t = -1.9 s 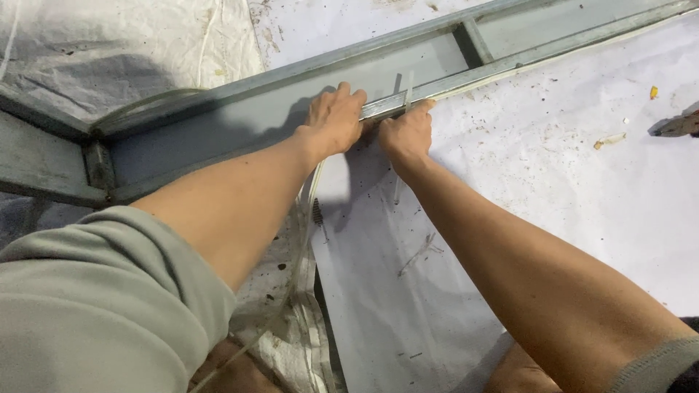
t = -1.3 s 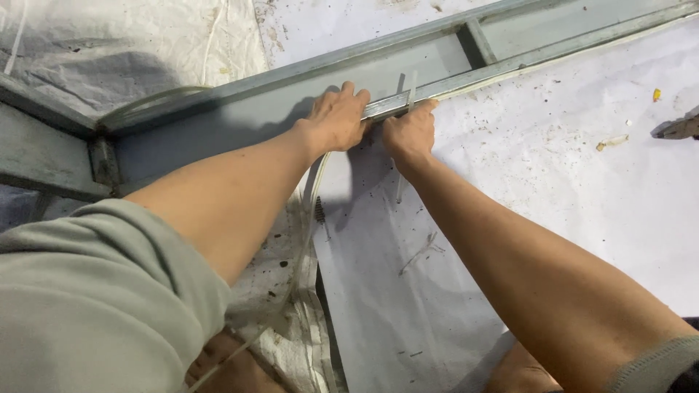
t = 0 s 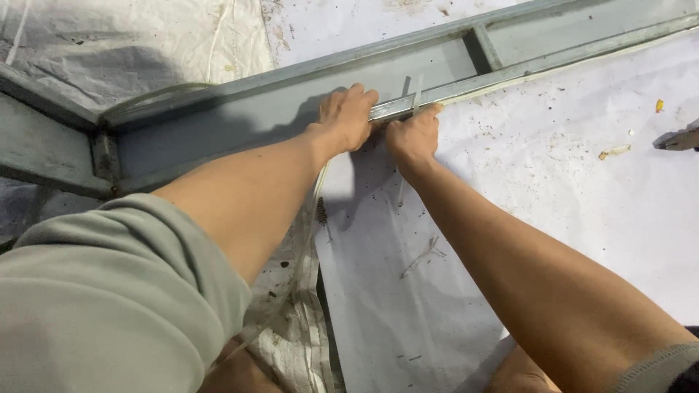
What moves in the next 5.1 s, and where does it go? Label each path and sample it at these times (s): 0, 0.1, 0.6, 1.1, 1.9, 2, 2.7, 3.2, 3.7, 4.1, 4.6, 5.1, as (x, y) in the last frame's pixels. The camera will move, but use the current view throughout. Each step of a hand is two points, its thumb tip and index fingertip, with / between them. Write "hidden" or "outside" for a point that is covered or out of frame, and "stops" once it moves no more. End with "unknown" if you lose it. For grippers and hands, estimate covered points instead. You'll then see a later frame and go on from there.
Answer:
left hand: (368, 124)/(369, 109) (369, 122)/(365, 108) (371, 121)/(367, 112) (380, 118)/(369, 110) (374, 121)/(359, 113) (365, 121)/(358, 112) (377, 120)/(359, 112) (371, 121)/(363, 110) (378, 117)/(361, 110) (373, 119)/(366, 112) (386, 117)/(362, 109) (376, 120)/(366, 112)

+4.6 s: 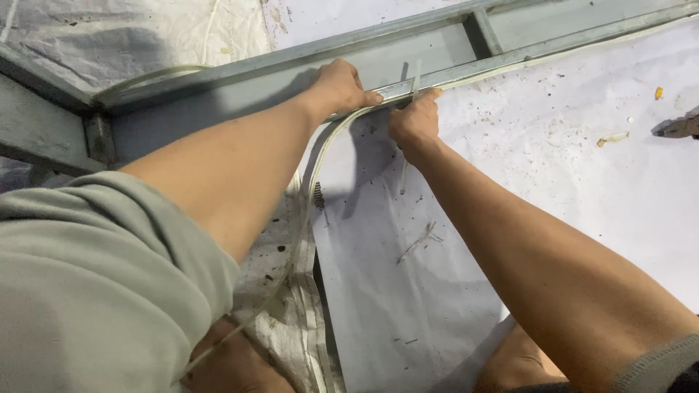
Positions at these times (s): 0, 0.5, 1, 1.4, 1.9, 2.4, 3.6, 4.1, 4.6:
left hand: (383, 103)/(359, 95) (373, 106)/(363, 97) (385, 102)/(362, 96) (374, 107)/(364, 96) (383, 95)/(353, 89) (365, 109)/(360, 97) (353, 102)/(364, 93) (354, 100)/(359, 109) (348, 87)/(351, 89)
right hand: (395, 111)/(443, 90) (394, 111)/(442, 91) (394, 113)/(443, 91) (398, 114)/(443, 90) (395, 112)/(443, 89) (396, 114)/(442, 91) (377, 107)/(441, 91) (371, 110)/(440, 91) (372, 112)/(441, 92)

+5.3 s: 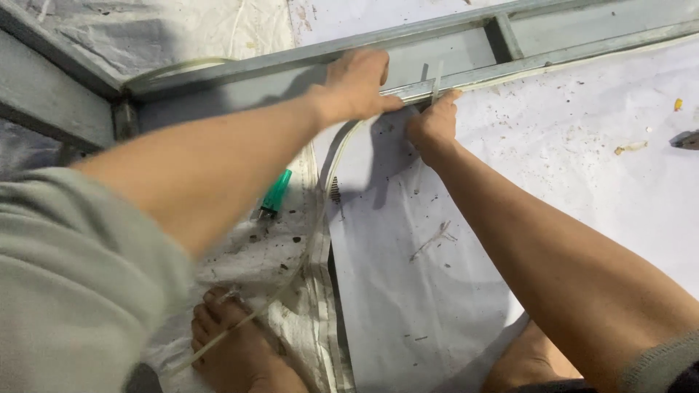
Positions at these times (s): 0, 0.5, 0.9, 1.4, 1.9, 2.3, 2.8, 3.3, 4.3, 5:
translucent hot glue stick: (435, 94) (435, 93) (433, 95) (434, 93) (435, 94) (435, 94) (435, 92) (434, 93) (436, 101) (423, 102)
long white flexible LED strip: (335, 159) (334, 164) (334, 163) (334, 162) (333, 163) (335, 162) (334, 161) (334, 161) (332, 164) (330, 173)
left hand: (402, 108)/(381, 84) (393, 103)/(384, 97) (395, 107)/(385, 97) (397, 107)/(386, 94) (396, 106)/(388, 95) (396, 104)/(388, 96) (400, 103)/(388, 99) (391, 105)/(384, 100) (379, 112)/(379, 86) (367, 123)/(355, 115)
right hand: (416, 121)/(460, 92) (413, 115)/(460, 91) (415, 120)/(460, 93) (414, 115)/(460, 92) (408, 120)/(458, 93) (409, 118)/(458, 93) (411, 113)/(460, 91) (414, 114)/(459, 91) (421, 112)/(444, 97) (387, 101)/(388, 111)

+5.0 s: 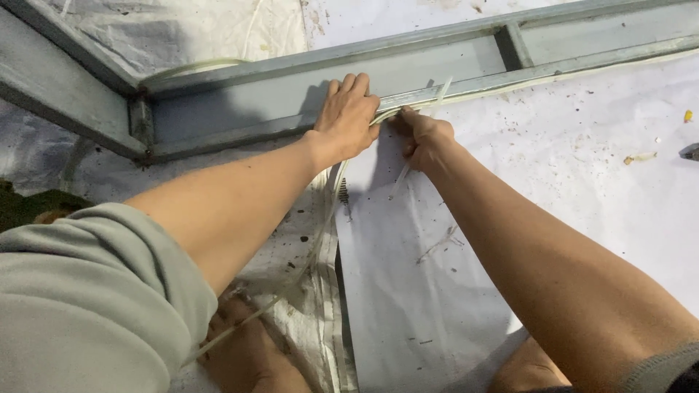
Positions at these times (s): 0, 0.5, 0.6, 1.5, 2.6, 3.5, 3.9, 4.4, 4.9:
translucent hot glue stick: (435, 107) (436, 108) (437, 108) (503, 94) (434, 107) (448, 116) stops
left hand: (378, 126)/(367, 118) (377, 125)/(365, 122) (377, 125)/(365, 122) (383, 120)/(366, 130) (387, 117)/(375, 109) (411, 111)/(396, 96) (409, 111)/(398, 98) stops
right hand: (399, 105)/(400, 115) (399, 106)/(402, 114) (400, 105)/(402, 114) (477, 102)/(482, 98) (423, 119)/(420, 113) (430, 131)/(419, 115) stops

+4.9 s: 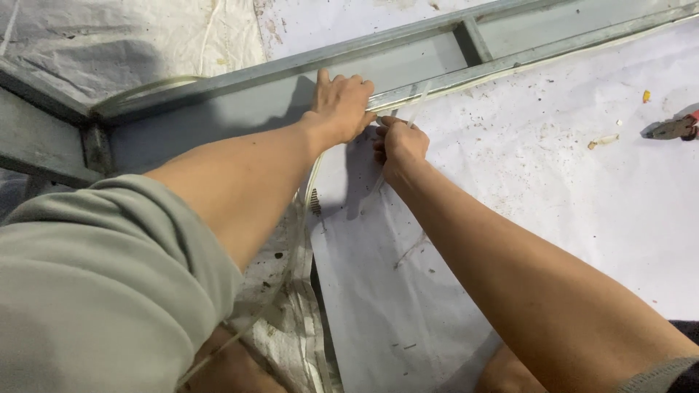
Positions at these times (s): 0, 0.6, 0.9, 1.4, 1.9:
translucent hot glue stick: (414, 115) (412, 115) (393, 119) (386, 119) (386, 117)
long white flexible LED strip: (315, 171) (314, 171) (311, 175) (260, 168) (232, 158)
left hand: (373, 114)/(363, 107) (372, 119)/(358, 105) (322, 161)/(341, 98) (254, 176)/(250, 178) (228, 174)/(226, 168)
right hand: (393, 131)/(381, 119) (383, 125)/(381, 126) (365, 125)/(364, 126) (361, 115)/(363, 125) (361, 114)/(371, 126)

